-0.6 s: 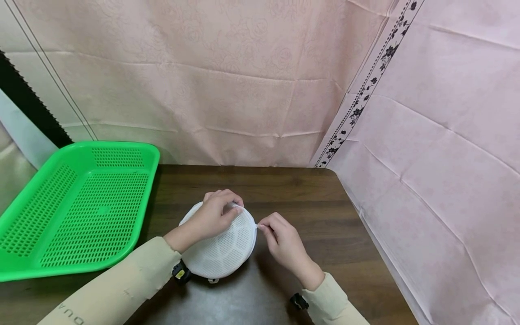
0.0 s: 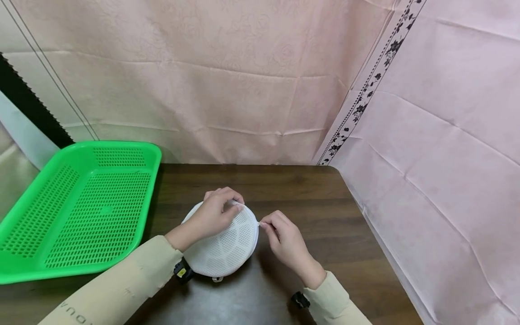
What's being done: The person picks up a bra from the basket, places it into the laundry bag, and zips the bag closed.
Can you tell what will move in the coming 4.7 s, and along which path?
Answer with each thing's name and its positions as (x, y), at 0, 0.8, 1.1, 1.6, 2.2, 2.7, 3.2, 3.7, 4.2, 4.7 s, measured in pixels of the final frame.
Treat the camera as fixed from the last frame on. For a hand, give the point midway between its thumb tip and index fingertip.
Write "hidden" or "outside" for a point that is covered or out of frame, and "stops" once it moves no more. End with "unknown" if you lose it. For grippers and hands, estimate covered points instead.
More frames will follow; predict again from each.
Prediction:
left hand: (241, 206) (235, 200) (236, 200) (250, 217) (250, 219) (248, 217) (242, 211) (237, 207) (234, 205) (235, 203)

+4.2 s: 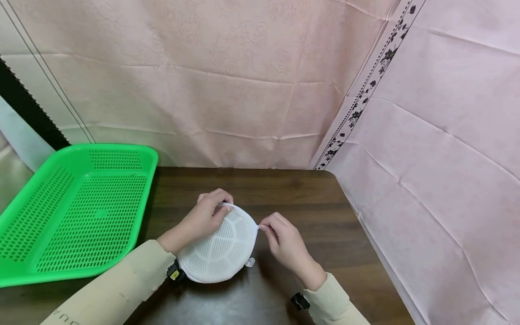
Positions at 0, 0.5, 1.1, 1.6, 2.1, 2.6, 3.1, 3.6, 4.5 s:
left hand: (230, 208) (231, 206) (252, 223) (249, 224) (245, 220) (241, 217) (233, 209) (229, 208) (217, 213)

